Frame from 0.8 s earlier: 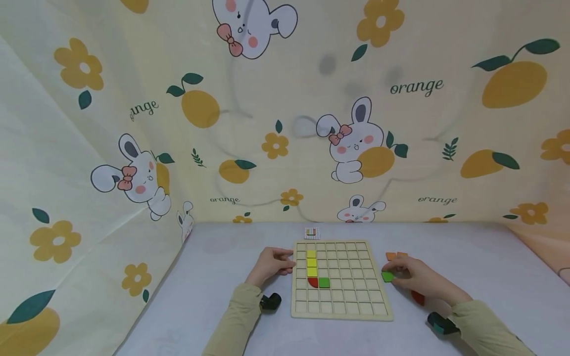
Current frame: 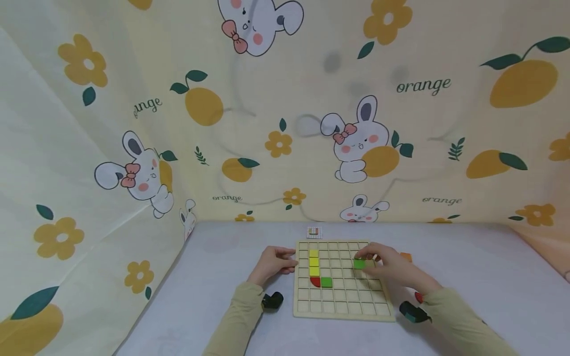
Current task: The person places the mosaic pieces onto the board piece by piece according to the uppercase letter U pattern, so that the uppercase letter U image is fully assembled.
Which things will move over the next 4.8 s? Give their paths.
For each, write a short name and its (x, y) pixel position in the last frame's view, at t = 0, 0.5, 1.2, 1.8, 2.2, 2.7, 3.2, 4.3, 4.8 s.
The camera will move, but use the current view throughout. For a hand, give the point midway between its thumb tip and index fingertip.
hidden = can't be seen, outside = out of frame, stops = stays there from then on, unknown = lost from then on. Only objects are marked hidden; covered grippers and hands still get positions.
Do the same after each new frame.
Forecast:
green square tile: (360, 264) (340, 281) stops
red quarter-circle tile: (419, 297) (419, 297) (419, 297) (419, 297) (419, 297) (421, 297) (419, 298) (418, 292) (398, 280)
right hand: (363, 264) (344, 279) (342, 281) (372, 271) (404, 281) (424, 297) (421, 300) (420, 295) (403, 276)

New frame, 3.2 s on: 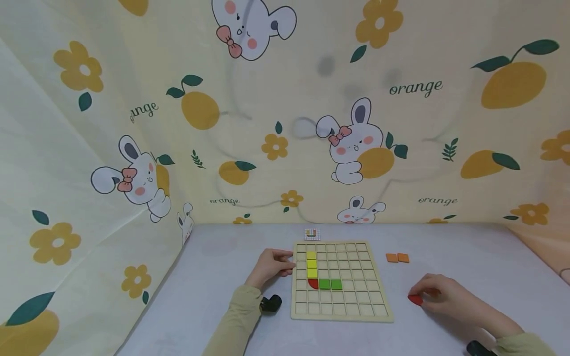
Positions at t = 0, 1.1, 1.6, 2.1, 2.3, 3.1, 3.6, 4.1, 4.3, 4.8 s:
red quarter-circle tile: (416, 299) (415, 292) (395, 280) (362, 271) (350, 278) (347, 284) stops
right hand: (418, 300) (417, 295) (400, 277) (367, 268) (355, 273) (351, 278) stops

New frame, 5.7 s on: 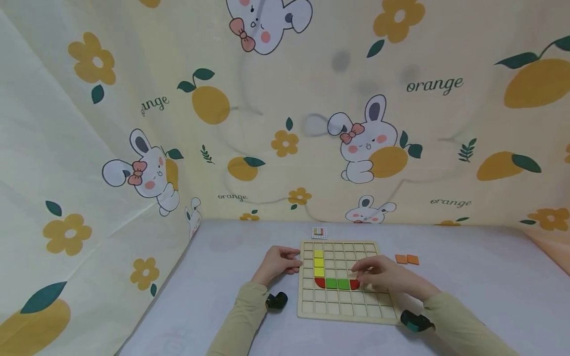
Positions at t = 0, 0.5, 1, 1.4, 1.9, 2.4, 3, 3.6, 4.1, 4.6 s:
orange square tile: (437, 297) (437, 297) (437, 297) (437, 297) (438, 298) (438, 298) (410, 284) (364, 274) (353, 274) (353, 274)
right hand: (360, 274) (399, 272) (437, 283) (441, 292) (441, 298) (441, 299) (413, 284) (368, 273) (358, 271) (357, 272)

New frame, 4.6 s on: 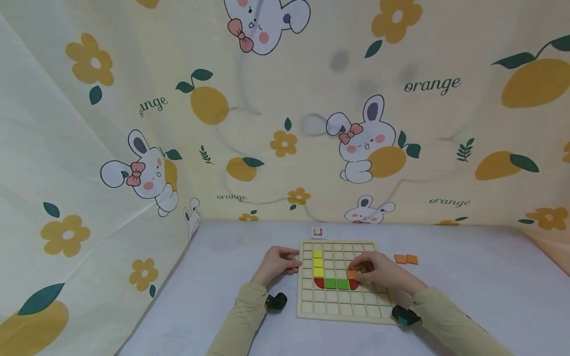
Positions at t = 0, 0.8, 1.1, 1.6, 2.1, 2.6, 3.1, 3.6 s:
orange square tile: (412, 259) (412, 259) (412, 259) (412, 259) (412, 259) (412, 258) (411, 259) (397, 252)
right hand: (356, 272) (356, 271) (359, 270) (388, 254) (410, 257) (415, 260) (416, 260) (399, 251)

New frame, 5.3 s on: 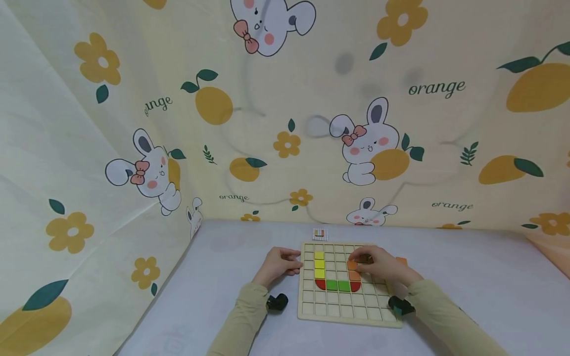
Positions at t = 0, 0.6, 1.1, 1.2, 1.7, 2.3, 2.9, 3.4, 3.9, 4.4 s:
orange square tile: (403, 261) (403, 261) hidden hidden hidden (402, 261) (386, 255) (358, 254) (352, 256) hidden
right hand: (357, 263) (357, 263) (372, 257) (378, 255) (398, 257) (403, 261) (386, 253) (360, 253) (354, 255) unknown

